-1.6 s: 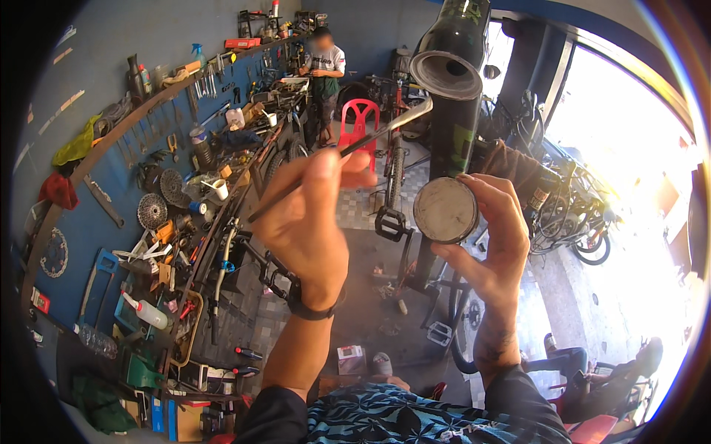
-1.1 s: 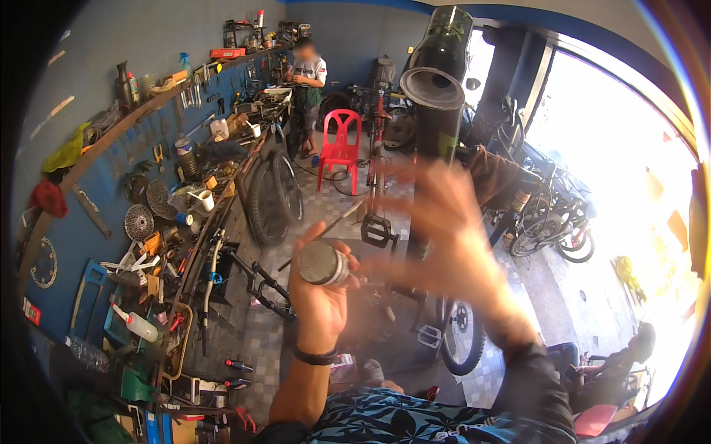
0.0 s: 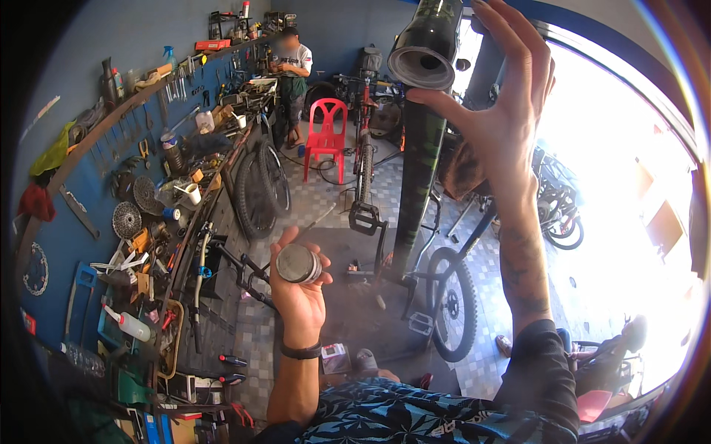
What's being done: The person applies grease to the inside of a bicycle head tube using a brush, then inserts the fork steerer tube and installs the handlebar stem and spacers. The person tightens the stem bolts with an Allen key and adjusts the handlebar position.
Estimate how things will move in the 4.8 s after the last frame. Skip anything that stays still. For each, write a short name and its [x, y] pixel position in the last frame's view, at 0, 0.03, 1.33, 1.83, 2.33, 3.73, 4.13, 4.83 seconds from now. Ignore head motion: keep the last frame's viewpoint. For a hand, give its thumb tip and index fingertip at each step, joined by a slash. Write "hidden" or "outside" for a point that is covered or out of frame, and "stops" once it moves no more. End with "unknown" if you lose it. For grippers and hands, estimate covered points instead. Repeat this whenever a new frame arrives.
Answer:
thin grease brush: [308, 228] [308, 228] [247, 274] [254, 294] [262, 306] [162, 306] [165, 273] [165, 227]
small round grease jar: [298, 264] [298, 265] [246, 283] [263, 286] [284, 290] [179, 304] [174, 237] [174, 198]
green and black bicycle frame: [422, 139] [423, 139] [419, 191] [407, 228] [408, 244] [429, 235] stops
left hand: [271, 247]/[296, 228] [271, 247]/[296, 228] [224, 291]/[236, 275] [233, 308]/[242, 296] [246, 314]/[254, 305] [149, 316]/[160, 305] [174, 270]/[168, 261] [176, 225]/[169, 225]
right hand: [422, 87]/[480, 2] [420, 86]/outside [487, 39]/[408, 41] [449, 266]/[367, 196] [403, 327]/[363, 267] [210, 329]/[213, 288] [187, 287]/[188, 258] [285, 306]/[290, 299]

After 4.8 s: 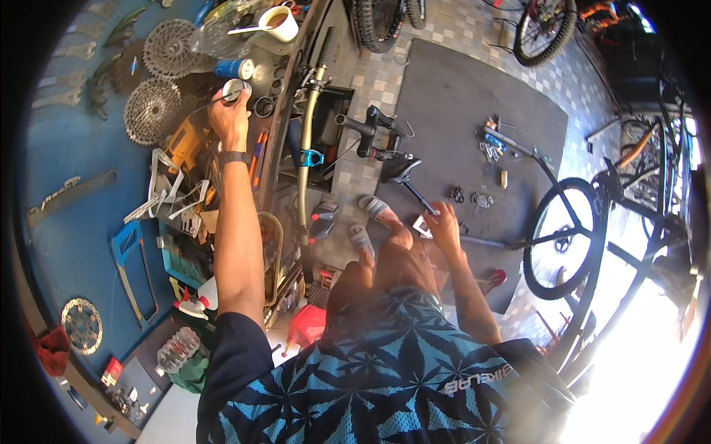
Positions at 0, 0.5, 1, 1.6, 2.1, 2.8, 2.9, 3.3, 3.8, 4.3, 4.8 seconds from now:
brown rag: [678, 272] [678, 272] [678, 272] [678, 272] hidden [460, 299] [456, 298] [505, 309] [469, 303] [494, 257] [433, 251]
left hand: [247, 89]/[232, 90] [244, 101]/[246, 99] [413, 232]/[409, 244] [464, 263]/[464, 262] [507, 240]/[511, 222] [476, 293]/[471, 265] [468, 297]/[461, 279] [473, 332]/[497, 307] [463, 326]/[463, 290] [495, 317]/[497, 278] [387, 221]/[385, 214]
right hand: [426, 215]/[433, 204] [442, 294]/[444, 295] [463, 266]/[468, 266] [673, 266]/[669, 282] [683, 282]/[676, 270] [489, 311]/[462, 295] [476, 314]/[462, 299] [489, 334]/[480, 309] [464, 317]/[463, 303] [472, 256]/[483, 241] [439, 239]/[447, 235]

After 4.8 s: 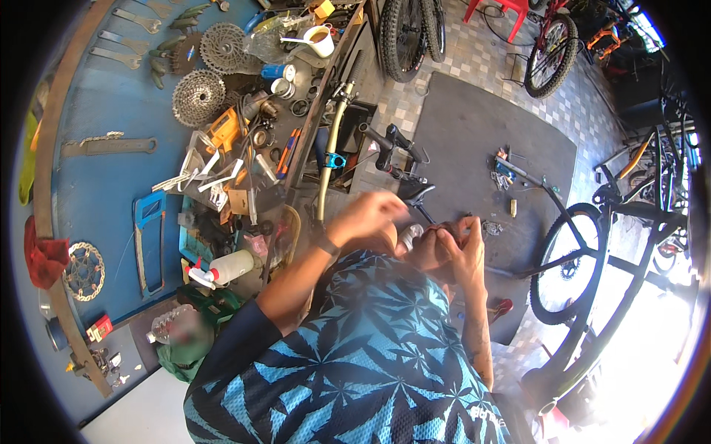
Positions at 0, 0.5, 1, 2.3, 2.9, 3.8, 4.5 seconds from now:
brown rag: [439, 244] [394, 200] [386, 179] [502, 170] [516, 187] [526, 221] [465, 201]
gold handlebar with blue stem: [333, 161] [331, 163] [330, 163] [474, 127] [496, 126] [496, 183] [463, 185]
black suspension fork: [397, 150] [397, 150] [388, 154] [504, 151] [518, 169] [505, 203] [493, 207]
left hand: [398, 214]/[397, 210] [336, 169]/[343, 161] [342, 167]/[344, 170] [476, 125]/[482, 127] [492, 130]/[499, 134] [486, 182]/[498, 191] [487, 188]/[499, 192]
right hand: [445, 232]/[453, 230] [395, 187]/[397, 183] [378, 166]/[388, 162] [504, 152]/[512, 151] [517, 176]/[525, 176] [501, 211]/[513, 214] [466, 219]/[460, 210]

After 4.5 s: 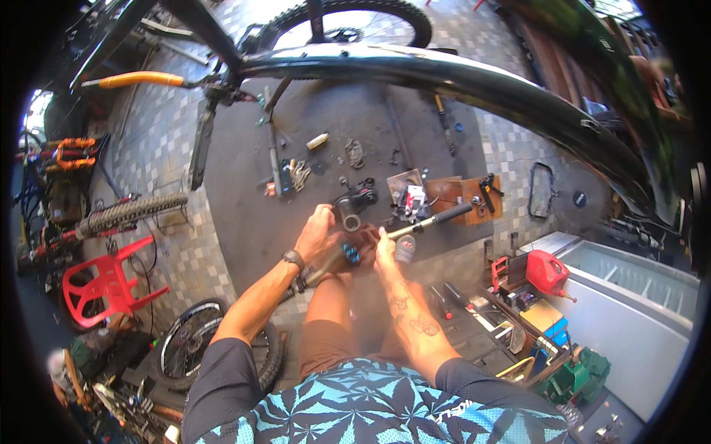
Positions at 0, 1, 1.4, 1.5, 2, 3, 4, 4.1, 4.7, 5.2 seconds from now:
brown rag: [364, 242] [423, 259] [448, 237] [445, 235] [488, 213] [524, 335] [498, 381] [500, 386] [507, 382] [486, 371]
gold handlebar with blue stem: [349, 253] [412, 264] [427, 252] [424, 250] [507, 226] [496, 352] [488, 366] [479, 373] [478, 370] [472, 374]
black suspension fork: [351, 208] [436, 236] [470, 243] [472, 241] [403, 205] [487, 341] [514, 358] [509, 359] [505, 351] [493, 360]
left hand: [338, 236]/[332, 217] [436, 270]/[429, 248] [473, 271]/[469, 245] [475, 267]/[470, 244] [409, 238]/[405, 220] [478, 353]/[497, 320] [496, 370]/[503, 354] [490, 374]/[500, 355] [485, 368]/[495, 348] [476, 374]/[485, 354]
right hand: [381, 225]/[373, 232] [442, 228]/[425, 232] [463, 199]/[448, 209] [463, 195]/[446, 205] [521, 207]/[502, 214] [578, 309]/[536, 292] [487, 382]/[511, 372] [496, 383]/[507, 372] [492, 381]/[500, 374] [478, 377]/[488, 377]

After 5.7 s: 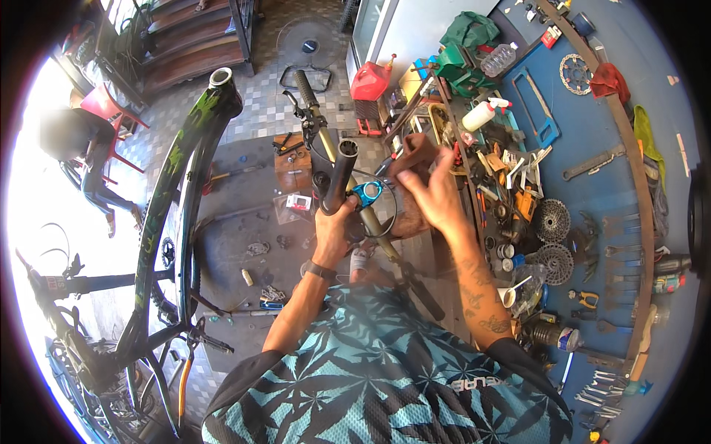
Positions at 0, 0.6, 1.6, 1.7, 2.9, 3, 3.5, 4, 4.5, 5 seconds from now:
brown rag: [413, 166] [377, 187] [389, 207] [388, 207] [387, 168] [363, 128] [266, 117] [321, 141] [321, 205] [367, 204]
gold handlebar with blue stem: [366, 194] [367, 203] [374, 205] [375, 201] [335, 210] [328, 215] [309, 215] [310, 205] [311, 200] [363, 184]
black suspension fork: [336, 192] [344, 196] [345, 215] [347, 211] [322, 228] [311, 227] [302, 220] [295, 216] [297, 209] [285, 196]
left hand: [353, 200]/[349, 192] [361, 203]/[356, 193] [341, 219]/[357, 205] [334, 215]/[357, 205] [307, 209]/[331, 201] [303, 212]/[326, 204] [287, 211]/[311, 209] [285, 201]/[304, 198] [286, 198]/[307, 196] [271, 187]/[293, 197]
right hand: [399, 177]/[424, 147] [382, 197]/[389, 191] [377, 207]/[362, 211] [376, 207]/[363, 211] [370, 149]/[374, 157] [341, 122]/[343, 123] [257, 125]/[246, 107] [317, 143]/[306, 130] [317, 220]/[313, 208] [356, 199]/[361, 204]

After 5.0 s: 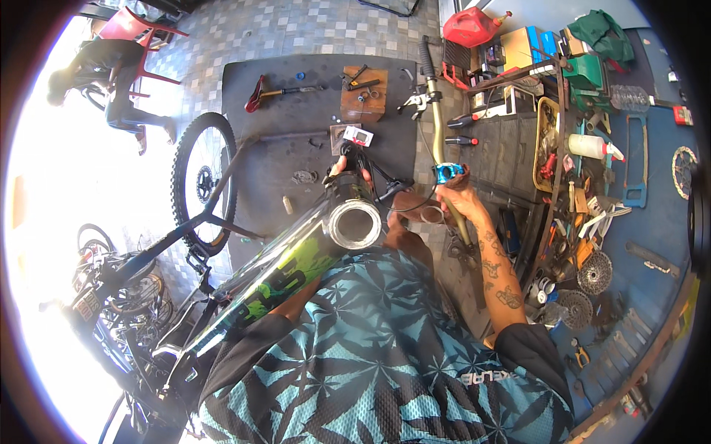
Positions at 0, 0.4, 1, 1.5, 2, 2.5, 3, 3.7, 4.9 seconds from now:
brown rag: [444, 198] [462, 203] [474, 210] [472, 214] [470, 207] [463, 197] [421, 163] [364, 157] [468, 366]
gold handlebar with blue stem: [447, 173] [461, 182] [474, 191] [478, 194] [467, 193] [459, 185] [413, 145] [361, 144] [308, 114]
black suspension fork: [355, 172] [349, 161] [350, 153] [347, 147] [331, 170] [333, 181] [336, 177] [306, 151] [262, 133]
left hand: [339, 156]/[365, 176] [331, 145]/[358, 162] [331, 143]/[362, 163] [326, 136]/[361, 158] [313, 139]/[352, 160] [299, 145]/[348, 162] [314, 140]/[373, 141] [297, 131]/[333, 113] [314, 120]/[312, 110]
right hand: [435, 189]/[438, 193] [448, 195]/[452, 203] [460, 203]/[460, 213] [462, 206]/[462, 215] [453, 205]/[452, 212] [443, 201]/[443, 206] [409, 177]/[423, 160] [365, 184]/[380, 156] [522, 361]/[511, 368]

